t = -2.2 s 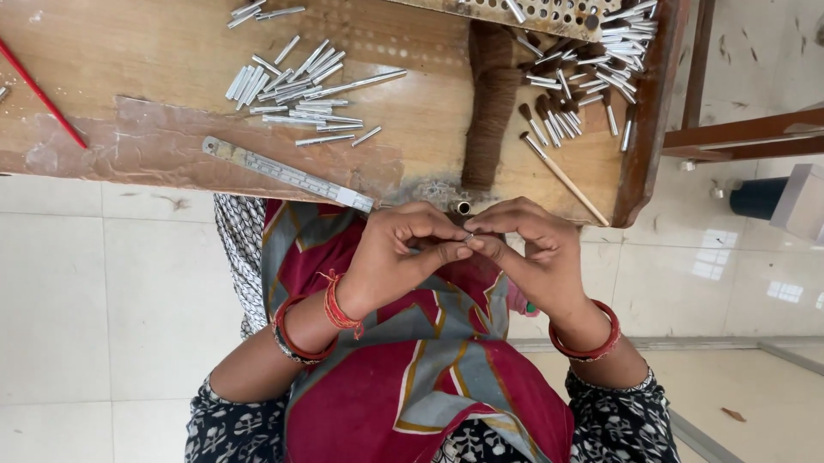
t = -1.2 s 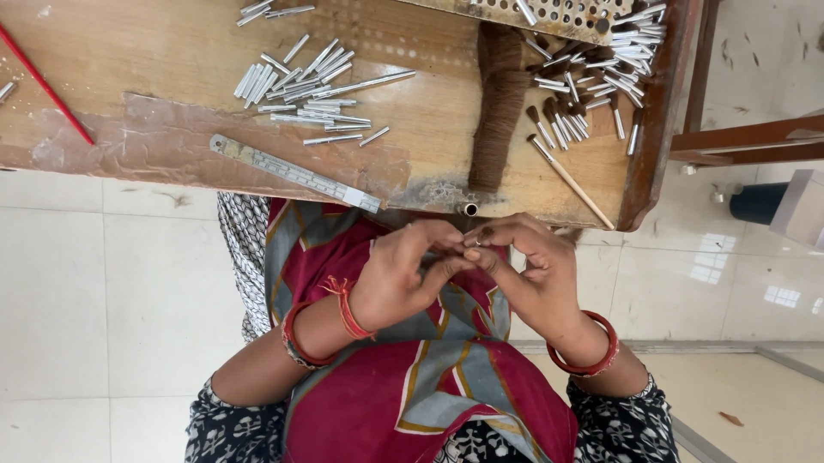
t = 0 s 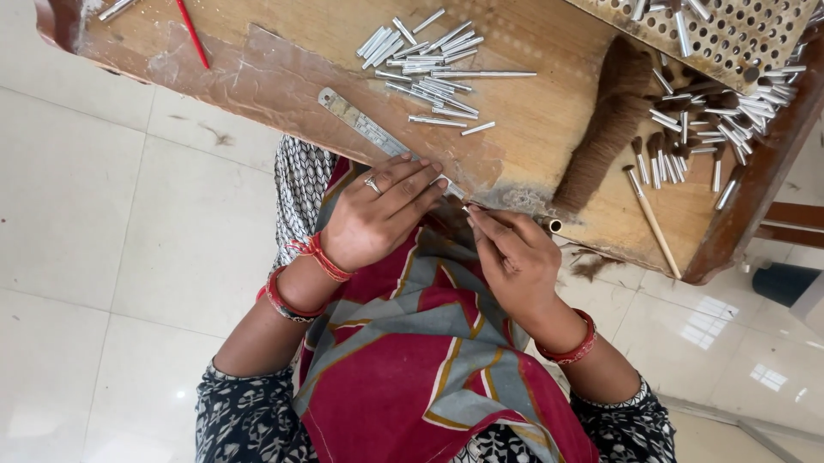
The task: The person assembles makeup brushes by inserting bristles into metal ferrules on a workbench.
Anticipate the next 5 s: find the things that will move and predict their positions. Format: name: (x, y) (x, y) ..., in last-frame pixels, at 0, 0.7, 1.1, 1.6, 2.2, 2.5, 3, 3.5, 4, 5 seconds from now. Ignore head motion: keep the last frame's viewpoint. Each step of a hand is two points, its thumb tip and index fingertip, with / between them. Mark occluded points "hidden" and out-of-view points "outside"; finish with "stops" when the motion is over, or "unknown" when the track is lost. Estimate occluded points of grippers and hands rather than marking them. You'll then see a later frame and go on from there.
silver ferrule with brown bristles: (466, 208) (606, 195) hidden hidden hidden hidden hidden hidden hidden hidden
tuft of brown bristles: hidden hidden hidden hidden hidden (564, 227) (562, 229) (555, 248) (564, 208) (567, 223)
left hand: (420, 207)/(443, 180) (492, 212)/(500, 189) (571, 197)/(579, 188) (573, 195)/(583, 184) (560, 198)/(564, 184) (561, 199)/(569, 181) (560, 190)/(554, 172) (548, 262)/(551, 235) (583, 198)/(576, 180) (564, 196)/(573, 180)
right hand: (476, 224)/(474, 207) (607, 214)/(617, 195) (584, 260)/(568, 230) (580, 241)/(575, 216) (568, 231)/(569, 218) (568, 241)/(568, 232) (568, 243)/(566, 220) (556, 253)/(563, 246) (564, 240)/(571, 214) (566, 242)/(570, 230)

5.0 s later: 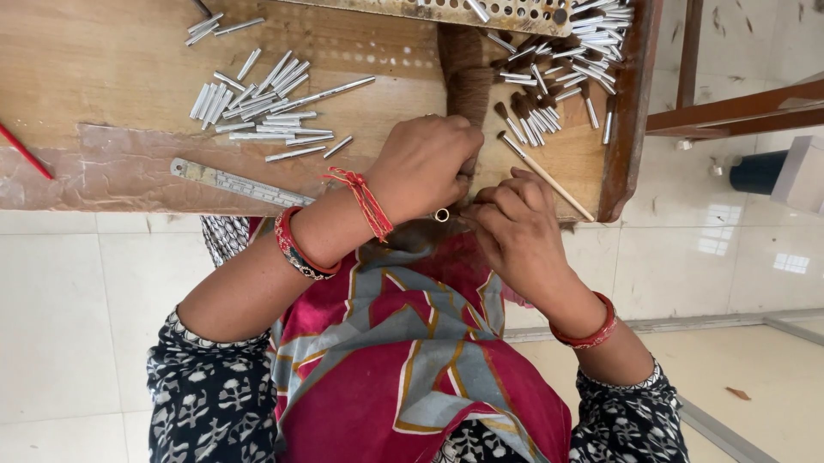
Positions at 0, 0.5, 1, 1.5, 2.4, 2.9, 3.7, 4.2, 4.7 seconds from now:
tuft of brown bristles: (465, 207) (464, 209) (449, 238) (451, 254) (460, 226) (451, 217) (451, 218) (449, 201) (452, 207)
left hand: (457, 180)/(459, 163) (464, 168)/(466, 156) (438, 257)/(435, 229) (447, 259)/(443, 257) (440, 230)/(446, 206) (435, 232)/(443, 215) (431, 238)/(434, 172) (448, 229)/(430, 189) (452, 228)/(440, 204)
right hand: (473, 225)/(469, 214) (473, 224)/(464, 207) (466, 246)/(462, 235) (451, 273)/(458, 240) (472, 224)/(469, 213) (453, 240)/(460, 202) (454, 227)/(458, 204) (458, 217)/(457, 191) (463, 222)/(459, 196)

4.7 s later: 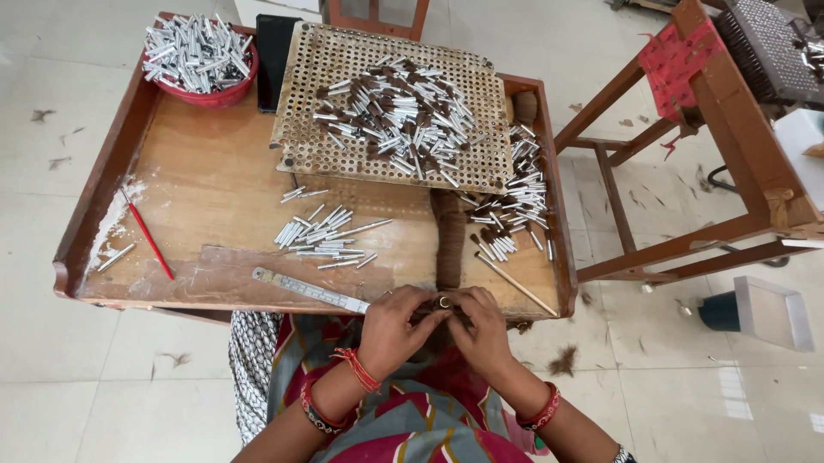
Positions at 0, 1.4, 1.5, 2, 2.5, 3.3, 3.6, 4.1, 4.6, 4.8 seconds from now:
silver metal ferrule: (367, 260) (367, 260) (367, 260) (367, 260) (367, 260) (379, 265) (383, 267) (434, 323) (434, 329) (430, 334)
tuft of brown bristles: (443, 301) (445, 309) (444, 315) (443, 330) (438, 338) (437, 331) (437, 328) (446, 331) (446, 336) hidden
left hand: (443, 312)/(434, 297) (437, 325)/(431, 312) (434, 330)/(441, 324) (435, 333)/(442, 336) (431, 335)/(432, 338) (376, 272)/(374, 269) (371, 276)/(370, 266) (422, 325)/(425, 320) (424, 326)/(428, 325) (420, 331)/(423, 329)
right hand: (452, 316)/(447, 295) (457, 310)/(454, 303) (455, 318)/(453, 314) (453, 333)/(449, 329) (452, 347)/(442, 314) (454, 336)/(444, 324) (454, 331)/(446, 320) (454, 335)/(454, 324) (449, 336)/(448, 326) (445, 339)/(446, 329)

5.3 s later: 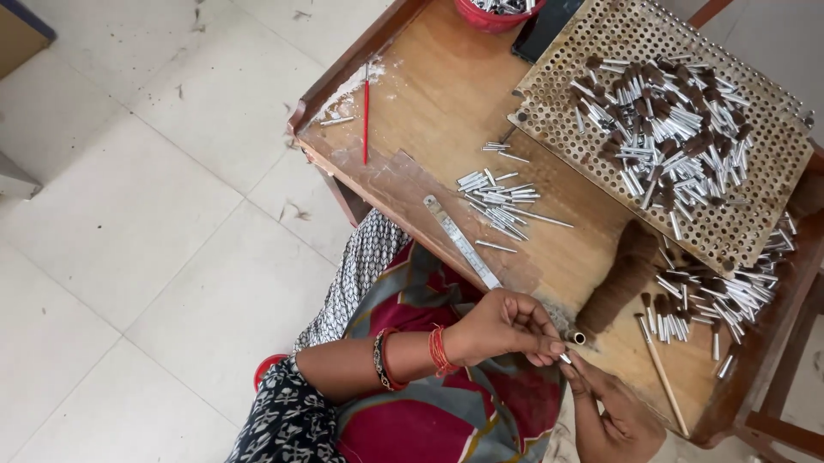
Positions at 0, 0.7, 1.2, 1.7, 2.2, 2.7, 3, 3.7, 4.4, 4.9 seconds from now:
silver metal ferrule: (564, 358) (558, 348) (572, 364) (575, 358) (578, 361) (568, 323) (568, 306) (577, 324) (583, 354) (582, 357)
wooden-handled brush with metal tip: (662, 373) (662, 373) (662, 373) (662, 373) (662, 373) (650, 349) (617, 389) (603, 389) (657, 358) (657, 358)
left hand: (552, 344)/(554, 340) (546, 340)/(547, 332) (559, 352)/(559, 347) (559, 350)/(560, 340) (561, 354)/(557, 343) (564, 326)/(570, 316) (564, 305)/(567, 302) (571, 326)/(570, 316) (574, 363)/(582, 349) (574, 367)/(578, 354)
right hand: (566, 371)/(574, 350) (566, 377)/(596, 338) (577, 381)/(589, 362) (569, 387)/(611, 369) (574, 387)/(611, 357) (653, 360)/(672, 346) (620, 377)/(633, 368) (594, 376)/(605, 360) (586, 366)/(592, 352) (590, 361)/(592, 357)

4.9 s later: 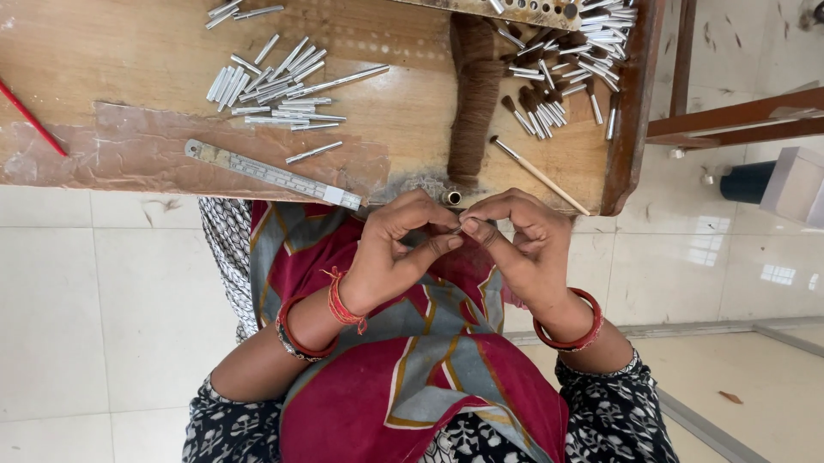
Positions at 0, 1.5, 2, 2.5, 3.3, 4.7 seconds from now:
silver metal ferrule: (460, 228) (344, 218) (344, 217) (528, 141) stops
tuft of brown bristles: hidden (330, 214) (329, 212) (510, 126) stops
left hand: (458, 242)/(454, 229) (304, 224)/(314, 194) (312, 226)/(320, 195) (425, 175)/(427, 156) (465, 167)/(470, 150) (428, 179)/(417, 154)
right hand: (471, 226)/(470, 220) (383, 222)/(374, 207) (384, 224)/(375, 212) (538, 165)/(540, 149) (499, 210)/(476, 192) (473, 216)/(465, 198)

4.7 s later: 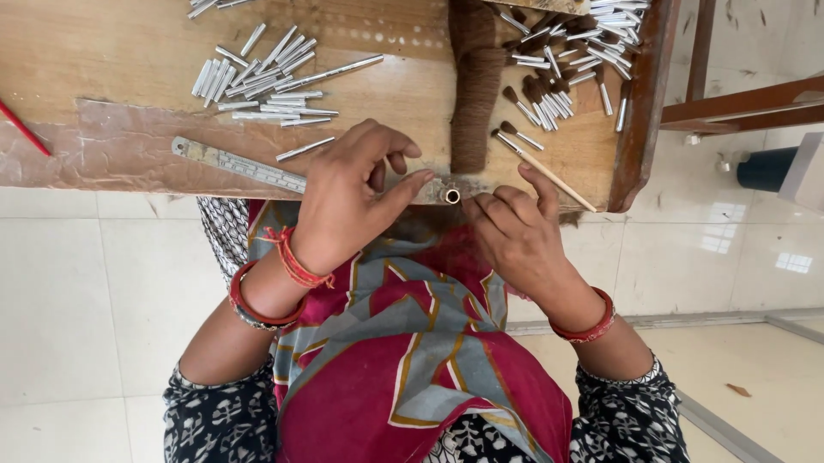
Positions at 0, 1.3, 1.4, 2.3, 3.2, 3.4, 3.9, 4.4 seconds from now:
small brass shaping cup: (452, 195) (452, 195) (452, 195) (460, 213) (454, 201) stops
tuft of brown bristles: (466, 207) (473, 236) (474, 222) (461, 210) (454, 200) stops
left hand: (425, 181)/(413, 156) (437, 243)/(434, 238) (432, 223)/(425, 211) (448, 223)/(457, 190) (442, 225)/(434, 190) (453, 224)/(441, 189) (455, 223)/(442, 191) (445, 214)/(440, 195)
right hand: (473, 216)/(465, 198) (480, 247)/(479, 238) (490, 231)/(486, 216) (467, 233)/(475, 198) (464, 213)/(459, 190) stops

